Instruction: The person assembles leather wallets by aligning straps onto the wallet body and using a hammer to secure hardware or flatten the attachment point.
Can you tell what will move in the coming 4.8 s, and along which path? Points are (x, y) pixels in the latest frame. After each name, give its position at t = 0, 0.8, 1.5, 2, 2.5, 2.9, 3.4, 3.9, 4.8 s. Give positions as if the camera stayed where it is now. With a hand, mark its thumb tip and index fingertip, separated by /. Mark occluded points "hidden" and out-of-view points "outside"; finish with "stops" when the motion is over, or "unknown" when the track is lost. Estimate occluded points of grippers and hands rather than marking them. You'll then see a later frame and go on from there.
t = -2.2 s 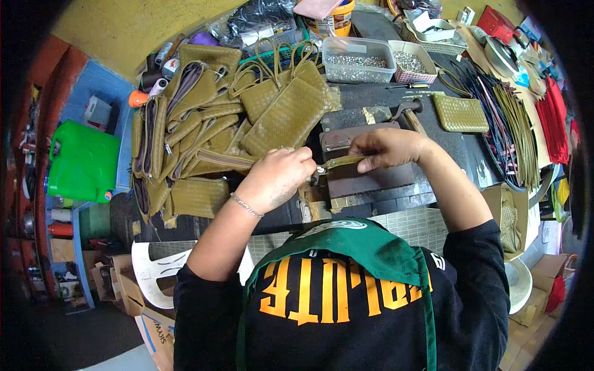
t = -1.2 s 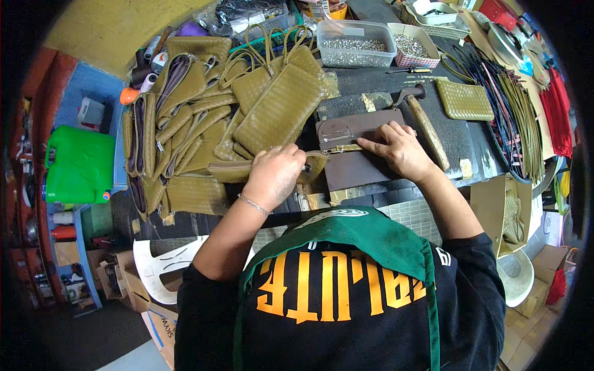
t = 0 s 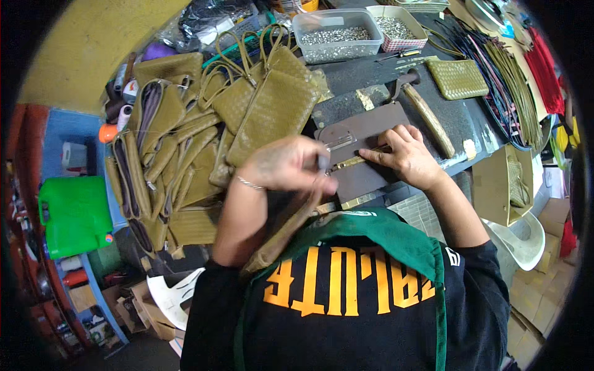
wooden-handled hammer: (424, 113) (424, 113) (424, 113) (424, 113) (424, 113) (424, 113) (424, 113) (434, 93) (401, 176)
round-headed metal rivet punch: (322, 161) (335, 154) (333, 154) (342, 150) (340, 152) (346, 157) (342, 159) (347, 158) (347, 165)
olive woven wallet with strap: (283, 232) (286, 229) (290, 229) (291, 231) (292, 232) (297, 233) (291, 235) (297, 234) (302, 232)
left hand: (333, 191)/(320, 184) (337, 165)/(331, 160) (341, 164)/(340, 156) (346, 165)/(344, 155) (345, 166)/(344, 154) (347, 171)/(345, 157) (344, 169)/(340, 157) (347, 170)/(345, 156) (355, 173)/(358, 157)
right hand: (388, 160)/(364, 153) (364, 162)/(351, 159) (367, 162)/(353, 159) (369, 160)/(356, 157) (380, 159)/(364, 156) (387, 154)/(378, 141) (386, 129)/(380, 108) (435, 116)/(441, 102) (414, 203)/(413, 161)

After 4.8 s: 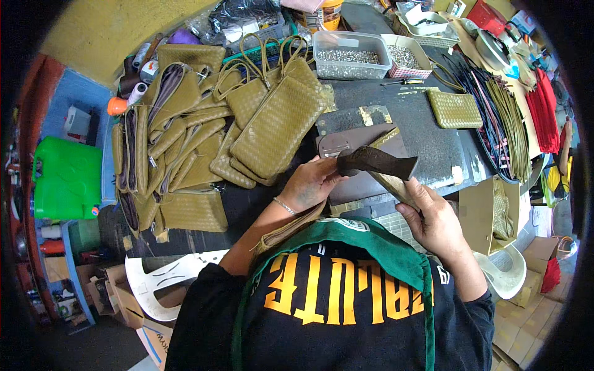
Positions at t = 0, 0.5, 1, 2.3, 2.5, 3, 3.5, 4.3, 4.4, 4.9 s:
wooden-handled hammer: (390, 179) (387, 169) (392, 167) (437, 143) (426, 134) (433, 149) stops
round-headed metal rivet punch: (342, 171) (343, 168) (345, 166) (337, 159) (329, 154) (306, 158) (307, 161) (294, 168) (299, 168) (294, 139)
olive woven wallet with strap: (291, 226) (292, 227) (293, 226) (290, 229) (287, 228) (287, 229) (272, 246) (276, 247) (279, 245) (335, 229)
left hand: (348, 178)/(353, 165) (347, 173)/(348, 164) (347, 175)/(346, 163) (340, 171)/(340, 163) (335, 165)/(337, 159) (318, 167)/(309, 166) (325, 176)/(314, 176) (322, 170)/(309, 177) (327, 171)/(313, 178) (318, 140)/(315, 142)
right hand: (399, 208)/(402, 168) (402, 201)/(407, 159) (403, 202)/(409, 159) (438, 158)/(439, 138) (432, 151)/(431, 130) (356, 167)/(353, 159) (357, 164)/(351, 156) (352, 170)/(354, 169) (347, 169)/(345, 170) (409, 173)/(399, 169)

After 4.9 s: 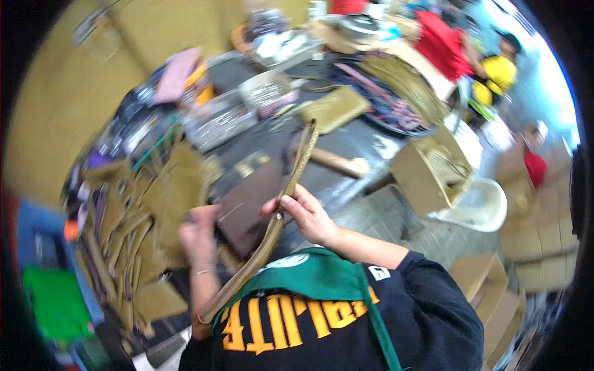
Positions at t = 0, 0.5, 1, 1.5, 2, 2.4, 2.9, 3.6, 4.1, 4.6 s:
round-headed metal rivet punch: (188, 220) (178, 209) (170, 200) (192, 252) (195, 265) (205, 250) (201, 231) (194, 201) (216, 220) (212, 219)
olive woven wallet with strap: (241, 276) (451, 144) hidden hidden hidden hidden hidden hidden hidden hidden
olive woven wallet with strap: (178, 199) (178, 199) (194, 211) (196, 242) (184, 267) (200, 261) (181, 280) (211, 272) (215, 282) (215, 274)
left hand: (205, 211)/(207, 213) (181, 198)/(169, 206) (178, 204)/(170, 212) (182, 256)/(189, 244) (183, 269)/(185, 266) (197, 258)/(197, 254) (210, 263)/(208, 263) (203, 214)/(208, 211) (230, 227)/(229, 222) (222, 223)/(223, 219)
right hand: (282, 199)/(274, 200) (492, 151)/(484, 155) (288, 139)/(276, 122) (226, 215)/(213, 219) (243, 225)/(228, 220) (254, 203)/(237, 206) (260, 213)/(240, 217) (266, 212)/(252, 211) (266, 213)/(251, 213) (266, 223)/(252, 218)

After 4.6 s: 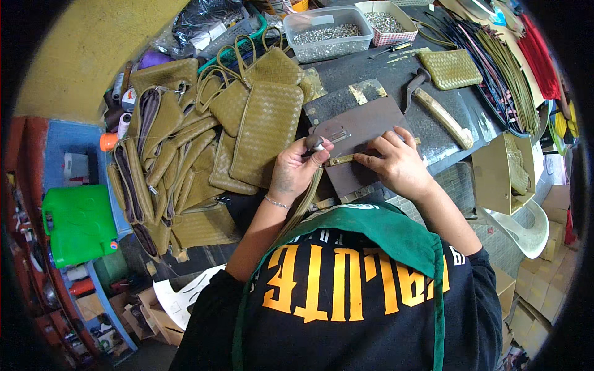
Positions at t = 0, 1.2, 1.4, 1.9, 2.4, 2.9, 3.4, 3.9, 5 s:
wooden-handled hammer: (438, 113) (438, 113) (438, 113) (438, 113) (438, 113) (438, 113) (438, 113) (434, 102) (557, 167)
round-headed metal rivet punch: (314, 143) (324, 154) (322, 151) (321, 156) (324, 166) (311, 143) (336, 155) (345, 159) (344, 156)
olive woven wallet with strap: (299, 210) (296, 223) (297, 221) (298, 216) (296, 226) (297, 214) (296, 226) (306, 220) (305, 220)
left hand: (326, 152)/(327, 146) (327, 164)/(321, 157) (328, 163)/(322, 156) (327, 171)/(321, 157) (326, 178)/(323, 165) (327, 154)/(327, 146) (347, 166)/(343, 155) (350, 168)/(345, 158) (352, 167)/(346, 156)
right hand: (375, 166)/(361, 156) (349, 154)/(339, 152) (348, 156)/(337, 153) (361, 162)/(352, 160) (367, 164)/(352, 161) (366, 158)/(349, 155) (369, 158)/(349, 157) (424, 115)/(425, 92) (530, 201)/(517, 116)

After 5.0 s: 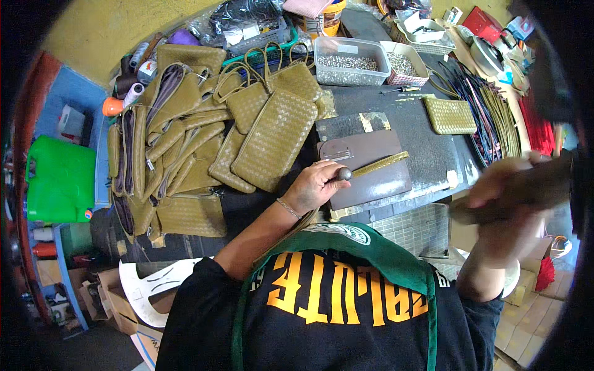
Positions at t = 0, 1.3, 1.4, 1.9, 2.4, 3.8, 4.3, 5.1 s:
wooden-handled hammer: (529, 190) (443, 128) (430, 134) (416, 129) (425, 138) stops
round-headed metal rivet punch: (344, 173) (326, 159) (310, 150) (314, 171) (306, 178) (319, 187) (311, 175) (297, 154)
olive woven wallet with strap: (297, 226) (307, 215) (306, 214) (293, 228) (300, 234) (343, 232) (505, 174) hidden
olive woven wallet with strap: (274, 139) (274, 139) (274, 139) (274, 139) (274, 139) (274, 139) (274, 139) (310, 149)
left hand: (350, 185)/(346, 174) (335, 168)/(335, 167) (321, 159)/(324, 161) (322, 184)/(317, 180) (330, 186)/(316, 190) (338, 199)/(342, 196) (231, 127)/(214, 132) (280, 157)/(282, 152)
right hand: (506, 211)/(501, 153) (440, 141)/(447, 123) (431, 145)/(435, 125) (417, 136)/(418, 119) (349, 160)/(342, 162) (354, 215)/(346, 203) (523, 219)/(524, 211) (375, 114)/(343, 98)

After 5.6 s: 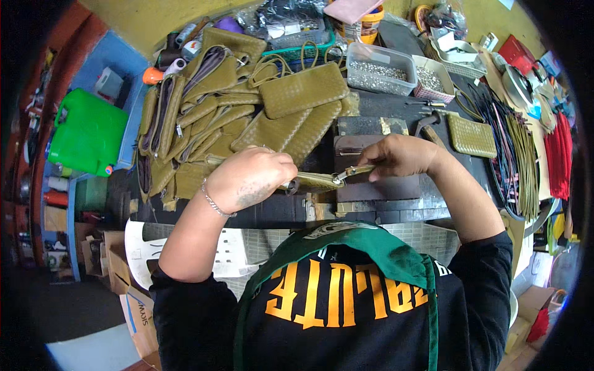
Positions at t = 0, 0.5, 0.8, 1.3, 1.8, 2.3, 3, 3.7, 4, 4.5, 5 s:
round-headed metal rivet punch: (291, 185) (317, 206) (323, 172) (324, 184) (340, 171) (345, 175) (345, 183) (331, 163) (343, 156) (344, 166) (339, 168)
olive woven wallet with strap: (283, 179) (296, 201) (284, 199) (315, 191) (292, 203) hidden hidden (307, 204) (310, 206) (307, 209) (303, 213)
left hand: (277, 182)/(281, 178) (302, 205)/(301, 201) (316, 187)/(314, 176) (308, 182)/(312, 181) (340, 185)/(336, 173) (343, 182)/(341, 176) (344, 183)/(340, 179) (344, 180)/(341, 173) (351, 167)/(352, 165) (354, 179)/(352, 172) (339, 176)/(340, 166)
right hand: (376, 184)/(362, 172) (383, 172)/(364, 162) (381, 175)/(362, 165) (382, 180)/(365, 170) (382, 183)/(367, 173) (362, 189)/(360, 179) (359, 190)/(356, 179) (361, 189)/(357, 183) (362, 188)/(362, 184) (366, 187)/(366, 180) (358, 188)/(357, 179)

